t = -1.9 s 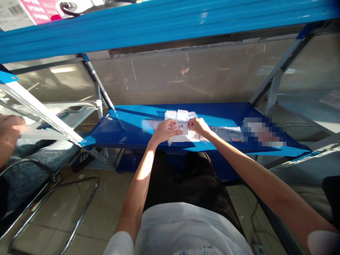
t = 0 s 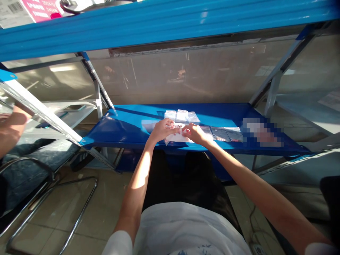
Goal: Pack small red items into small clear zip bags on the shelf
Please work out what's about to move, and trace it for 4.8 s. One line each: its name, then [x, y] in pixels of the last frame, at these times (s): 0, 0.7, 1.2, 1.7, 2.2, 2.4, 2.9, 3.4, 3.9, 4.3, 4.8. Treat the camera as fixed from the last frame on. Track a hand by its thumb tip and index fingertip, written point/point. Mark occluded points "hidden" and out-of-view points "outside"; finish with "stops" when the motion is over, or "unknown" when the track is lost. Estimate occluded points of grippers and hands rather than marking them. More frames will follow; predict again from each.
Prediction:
small clear zip bag with red items: [178, 131] [178, 130] [178, 131] [178, 130] [178, 130] [178, 130] [182, 132] [185, 138] [191, 135] [197, 136] [193, 135]
left hand: [182, 130]/[174, 126] [180, 129]/[173, 125] [180, 130]/[173, 125] [181, 130]/[173, 125] [182, 131]/[173, 126] [181, 131]/[174, 125] [190, 136]/[185, 127] [191, 133]/[188, 127] [189, 130]/[186, 130] [190, 131]/[188, 133] [190, 129]/[189, 132]
right hand: [185, 134]/[183, 132] [183, 127]/[182, 126] [182, 126]/[181, 127] [182, 126]/[181, 127] [182, 126]/[180, 127] [182, 126]/[181, 127] [184, 127]/[185, 131] [187, 137]/[190, 138] [196, 129]/[196, 129] [200, 127]/[200, 131] [196, 129]/[196, 132]

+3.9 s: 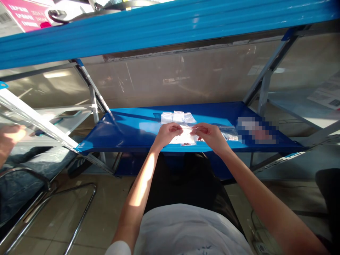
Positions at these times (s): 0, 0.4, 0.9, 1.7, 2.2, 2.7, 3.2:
left hand: [184, 131]/[182, 131] [186, 132]/[184, 134] [186, 130]/[184, 133] [188, 130]/[187, 134] [187, 131]/[188, 134] [187, 132]/[189, 134] [187, 128]/[190, 128]

